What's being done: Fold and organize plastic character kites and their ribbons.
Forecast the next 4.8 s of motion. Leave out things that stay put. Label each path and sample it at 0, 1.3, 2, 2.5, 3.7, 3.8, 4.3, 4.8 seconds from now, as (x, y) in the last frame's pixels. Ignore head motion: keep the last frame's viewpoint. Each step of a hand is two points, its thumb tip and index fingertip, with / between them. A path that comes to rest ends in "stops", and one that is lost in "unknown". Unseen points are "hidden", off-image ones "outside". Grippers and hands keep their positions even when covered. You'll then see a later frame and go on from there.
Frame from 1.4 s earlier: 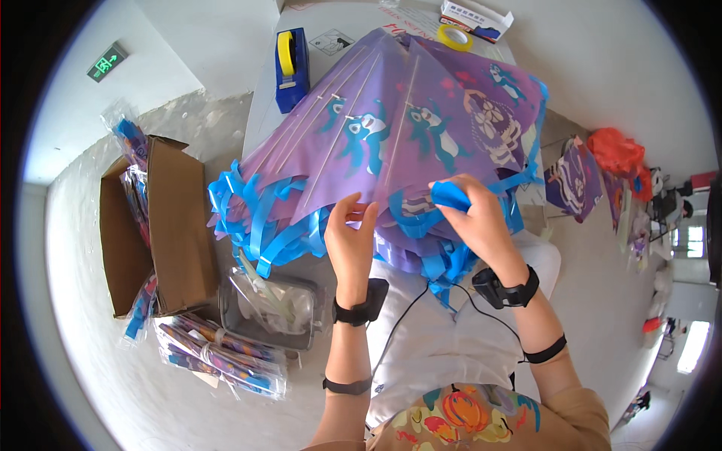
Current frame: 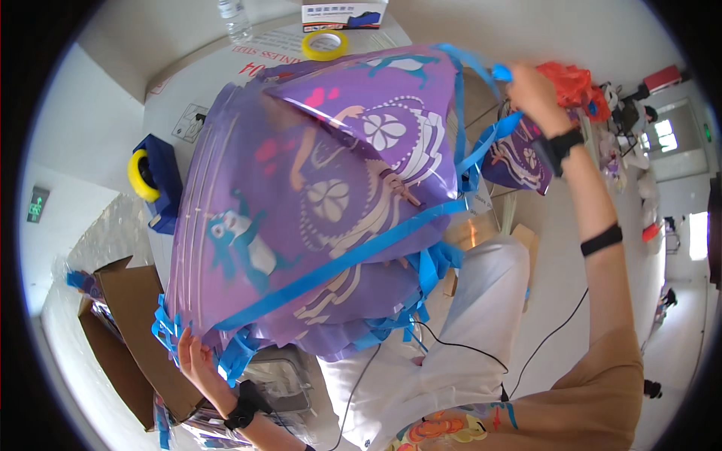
folded blue ribbon bundle: (502, 74) (499, 366) (509, 419) (522, 399) (502, 287) (501, 280) (494, 266) (501, 275)
purple princess plastic kite: (355, 152) (363, 175) stops
left hand: (194, 339)/(186, 329) (476, 379)/(467, 360) (492, 428)/(493, 428) (482, 402)/(469, 402) (478, 297)/(470, 306) (475, 284)/(469, 292) (463, 267)/(463, 270) (474, 282)/(469, 285)
right hand: (514, 81)/(507, 73) (494, 385)/(501, 327) (521, 404)/(518, 390) (583, 344)/(573, 334) (488, 291)/(485, 281) (488, 281)/(484, 273) (482, 268)/(481, 262) (483, 282)/(483, 274)

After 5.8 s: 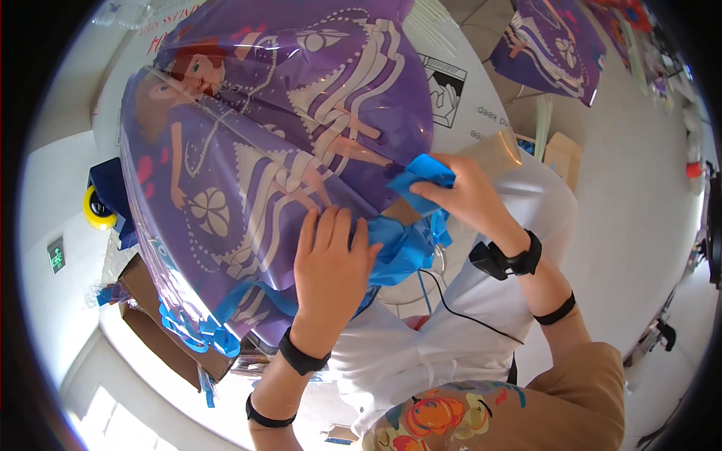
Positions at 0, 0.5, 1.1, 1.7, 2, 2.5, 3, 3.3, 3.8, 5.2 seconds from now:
folded blue ribbon bundle: (422, 180) (414, 188) (418, 197) (416, 198) (416, 198) (413, 207) (413, 206) (407, 205) (418, 204) (429, 209)
left hand: (371, 244)/(359, 223) (376, 234)/(394, 190) (375, 239)/(386, 194) (371, 239)/(387, 195) (372, 239)/(388, 194) (371, 239)/(382, 196) (369, 246)/(377, 206) (376, 259)/(386, 211) (107, 260)/(108, 256) (132, 265)/(130, 267)
right hand: (413, 188)/(416, 173) (415, 198)/(418, 177) (445, 207)/(415, 187) (441, 207)/(413, 188) (440, 207)/(414, 187) (431, 212)/(406, 196) (432, 212)/(406, 195) (431, 214)/(405, 195) (424, 206)/(401, 187) (423, 209)/(403, 189)

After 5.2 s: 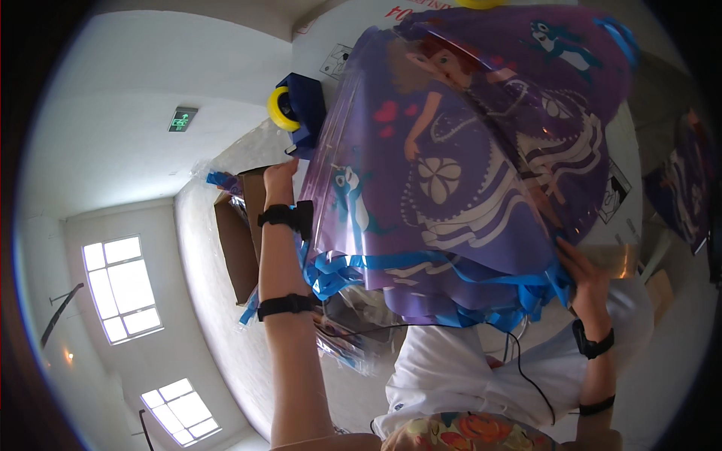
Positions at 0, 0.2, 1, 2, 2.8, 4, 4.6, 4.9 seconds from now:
folded blue ribbon bundle: (563, 274) (568, 265) (547, 263) (548, 260) (615, 247) (618, 242) (612, 278) (613, 277)
left hand: (283, 170)/(278, 170) (285, 155)/(280, 155) (536, 234)/(547, 220) (539, 217)/(546, 190) (595, 251)/(596, 242) (591, 254)/(583, 243) (599, 241)/(598, 249) (597, 241)/(596, 247)
right hand: (558, 272)/(555, 249) (561, 270)/(556, 250) (555, 270)/(549, 257) (558, 273)/(553, 256) (611, 266)/(616, 206) (607, 250)/(606, 234) (600, 273)/(609, 245) (599, 272)/(609, 245)

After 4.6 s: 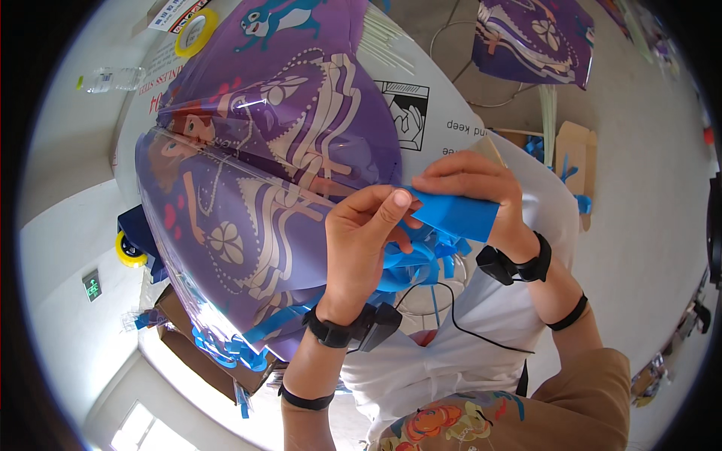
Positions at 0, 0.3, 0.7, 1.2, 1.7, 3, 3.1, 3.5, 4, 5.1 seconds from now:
folded blue ribbon bundle: (453, 214) (453, 213) (451, 204) (451, 233) (438, 214) (498, 196) (459, 149) (424, 155) (428, 164) (422, 187)
left hand: (397, 194)/(411, 196) (394, 194)/(407, 196) (399, 190)/(408, 190) (412, 226)/(411, 238) (393, 199)/(401, 215) (411, 257)/(413, 220) (410, 259)/(407, 224) (407, 263)/(404, 234) (402, 266)/(401, 243) (404, 237)/(397, 208)
right hand: (440, 215)/(418, 184) (436, 217)/(416, 186) (432, 215)/(418, 181) (454, 218)/(438, 188) (437, 223)/(426, 191) (476, 220)/(479, 205) (443, 178)/(448, 164) (412, 169)/(417, 152) (414, 176)/(425, 159) (443, 193)/(404, 173)

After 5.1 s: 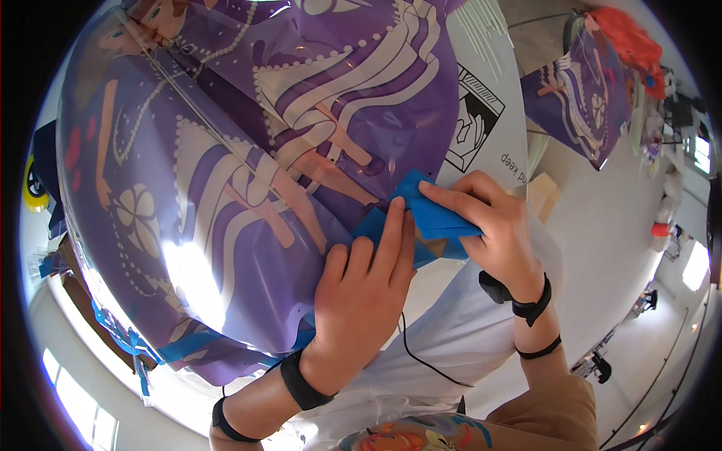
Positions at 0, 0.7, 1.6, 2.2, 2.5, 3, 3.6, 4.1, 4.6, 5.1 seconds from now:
folded blue ribbon bundle: (434, 210) (431, 210) (427, 221) (426, 212) (430, 211) (431, 213) (426, 224) stops
left hand: (392, 262)/(396, 225) (373, 268)/(379, 228) (370, 263)/(386, 220) (370, 256)/(392, 212) (372, 259)/(398, 207) (373, 257)/(397, 209) (377, 259)/(401, 207) (378, 261)/(403, 207) (376, 265)/(398, 210) (368, 274)/(382, 222)
right hand: (451, 222)/(426, 187) (451, 220)/(425, 184) (446, 228)/(418, 190) (448, 223)/(415, 190) (454, 221)/(422, 187) (454, 224)/(423, 190) (448, 223)/(427, 197) (453, 222)/(432, 197) (450, 223)/(426, 197) (452, 224)/(413, 199)

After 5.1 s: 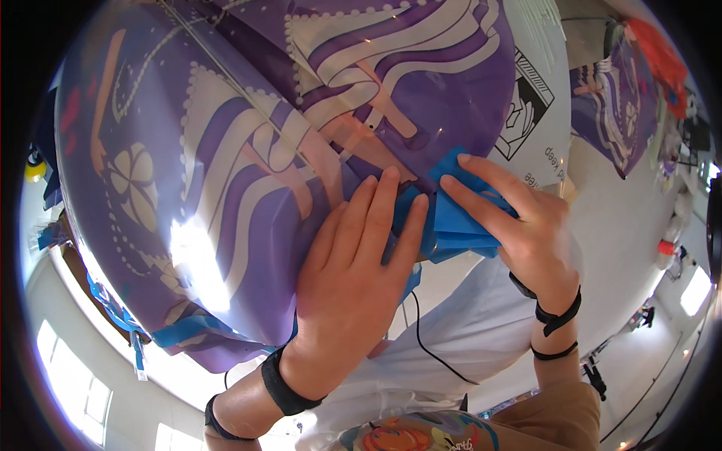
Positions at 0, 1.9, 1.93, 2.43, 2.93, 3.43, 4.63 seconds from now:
folded blue ribbon bundle: (463, 206) (455, 204) (455, 204) (448, 205) (449, 204) (450, 204) (457, 206)
right hand: (487, 214)/(451, 182) (479, 218)/(457, 187) (477, 216)/(456, 186) (469, 211)/(451, 187) unknown

